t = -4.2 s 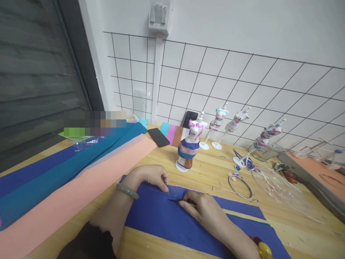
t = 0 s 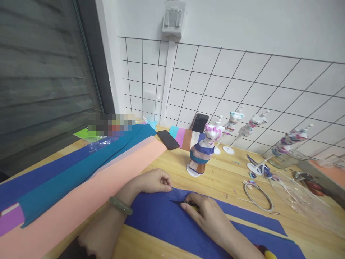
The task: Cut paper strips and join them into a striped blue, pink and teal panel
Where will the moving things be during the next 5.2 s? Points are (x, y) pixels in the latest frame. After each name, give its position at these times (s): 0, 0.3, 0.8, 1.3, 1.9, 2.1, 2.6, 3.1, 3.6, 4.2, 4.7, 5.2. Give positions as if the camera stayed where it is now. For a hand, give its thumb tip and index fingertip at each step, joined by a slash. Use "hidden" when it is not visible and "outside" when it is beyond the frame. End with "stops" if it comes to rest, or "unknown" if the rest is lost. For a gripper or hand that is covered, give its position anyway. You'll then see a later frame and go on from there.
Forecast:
large dark blue paper sheet: (190, 230) (189, 230) (189, 230) (189, 230) (190, 231) (190, 231) (204, 236) (235, 245) (235, 251) (238, 248) (237, 249) (234, 249)
yellow and black thread snips: (183, 204) (183, 203) (183, 204) (183, 203) (182, 202) (190, 205) (233, 238) (267, 247) (224, 227) (228, 218) (217, 215) (212, 215)
left hand: (171, 191)/(171, 192) (171, 191)/(171, 191) (170, 191)/(171, 191) (171, 190)/(171, 191) (170, 191)/(171, 191) (171, 191)/(171, 191) (174, 196)/(176, 190) (189, 204)/(191, 202) (193, 200)/(190, 204) (194, 199)/(191, 204) (193, 202)/(194, 199) (192, 202)/(196, 198)
right hand: (182, 203)/(185, 210) (183, 203)/(185, 210) (183, 203)/(184, 211) (183, 202)/(184, 212) (183, 202)/(185, 212) (189, 205)/(191, 214) (228, 245)/(226, 239) (261, 253)/(258, 246) (221, 240)/(211, 217) (229, 222)/(225, 220) (216, 216)/(218, 219) (209, 217)/(215, 221)

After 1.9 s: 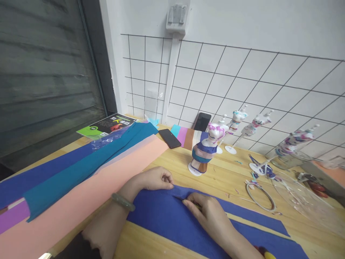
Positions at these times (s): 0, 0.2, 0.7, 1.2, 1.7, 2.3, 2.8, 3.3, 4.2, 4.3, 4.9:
large dark blue paper sheet: (191, 229) (192, 229) (205, 234) (237, 244) (237, 250) (240, 247) (238, 247) (236, 248) (238, 249) stops
yellow and black thread snips: (184, 201) (192, 204) (235, 237) (269, 247) (226, 226) (230, 217) (219, 214) (214, 214) (210, 212) stops
left hand: (172, 189)/(173, 189) (173, 189)/(173, 189) (176, 194)/(178, 189) (191, 202)/(193, 200) (195, 198)/(192, 202) (196, 198)/(193, 202) (195, 200)/(196, 198) (194, 201)/(198, 197) (195, 196)/(196, 200) stops
right hand: (185, 200)/(186, 210) (191, 204)/(193, 212) (229, 243)/(227, 238) (263, 253)/(259, 245) (223, 238)/(213, 215) (231, 221)/(227, 219) (218, 215)/(220, 218) (211, 216)/(217, 220) (211, 213)/(213, 219) stops

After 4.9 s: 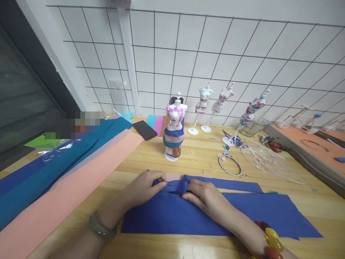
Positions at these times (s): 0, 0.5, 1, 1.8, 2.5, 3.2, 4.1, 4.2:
large dark blue paper sheet: (205, 222) (205, 221) (205, 222) (205, 224) (195, 223) stops
yellow and black thread snips: (183, 194) (183, 193) (183, 193) (184, 194) (174, 193) stops
left hand: (166, 183)/(167, 187) (166, 183)/(167, 187) (165, 184)/(168, 185) (158, 190)/(165, 182) (160, 186)/(160, 190) stops
right hand: (183, 196)/(187, 200) (183, 195)/(187, 200) (183, 195)/(187, 200) (184, 196)/(187, 200) (173, 195)/(173, 194) (172, 194)/(177, 200) stops

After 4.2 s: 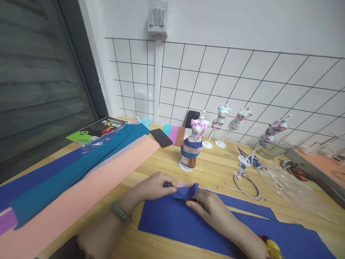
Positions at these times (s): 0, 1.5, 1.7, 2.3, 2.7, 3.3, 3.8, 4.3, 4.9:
yellow and black thread snips: (188, 201) (187, 197) (184, 198) (176, 195) (176, 196) (176, 195) (175, 195) (171, 194) (167, 193)
left hand: (176, 191)/(176, 195) (171, 188)/(173, 189) (170, 188)/(173, 189) (171, 188)/(174, 189) (171, 187)/(174, 189) (171, 187)/(174, 189) (168, 187)/(171, 182) (166, 187)/(173, 181) (166, 187)/(175, 181)
right hand: (187, 201)/(192, 210) (189, 199)/(179, 194) (185, 200)/(178, 201) (177, 196)/(176, 203) (177, 196)/(176, 203) (176, 197)/(175, 202) (176, 197)/(174, 200) (172, 196)/(171, 201) (168, 194)/(167, 199)

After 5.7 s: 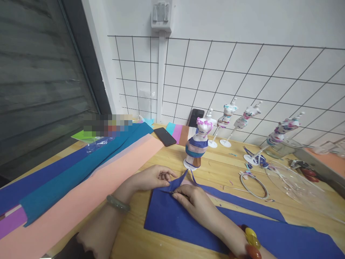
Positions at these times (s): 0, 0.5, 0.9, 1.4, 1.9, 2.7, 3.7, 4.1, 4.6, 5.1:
large dark blue paper sheet: (210, 236) (209, 236) (206, 237) (206, 237) (205, 237) (230, 225) stops
long dark blue paper strip: hidden hidden hidden hidden hidden (214, 191) (198, 183) (200, 184) (213, 182) (212, 184)
yellow and black thread snips: (172, 193) (170, 192) (166, 191) (166, 192) (165, 192) (221, 242) (236, 244) (236, 244) hidden hidden
left hand: (172, 186)/(179, 180) (171, 187)/(178, 180) (172, 187)/(178, 181) (172, 188)/(178, 182) (173, 187)/(177, 180) (173, 173)/(172, 170) (152, 153)/(151, 150) (156, 155)/(155, 151) (172, 167)/(169, 159) (170, 168)/(167, 161)
right hand: (174, 195)/(172, 200) (172, 194)/(170, 198) (168, 193)/(168, 198) (168, 193)/(167, 199) (168, 193)/(167, 200) (223, 248)/(218, 228) (211, 196)/(204, 179) (217, 191)/(220, 198) (271, 193)/(270, 196) (274, 196)/(270, 195)

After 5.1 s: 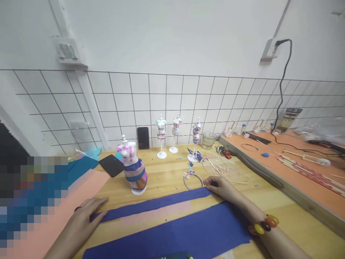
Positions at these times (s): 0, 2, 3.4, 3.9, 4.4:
large dark blue paper sheet: (175, 237) hidden hidden hidden (44, 206)
long dark blue paper strip: (159, 202) (168, 202) stops
right hand: (205, 188)/(204, 188) (204, 193)/(204, 197) (201, 193)/(198, 191) stops

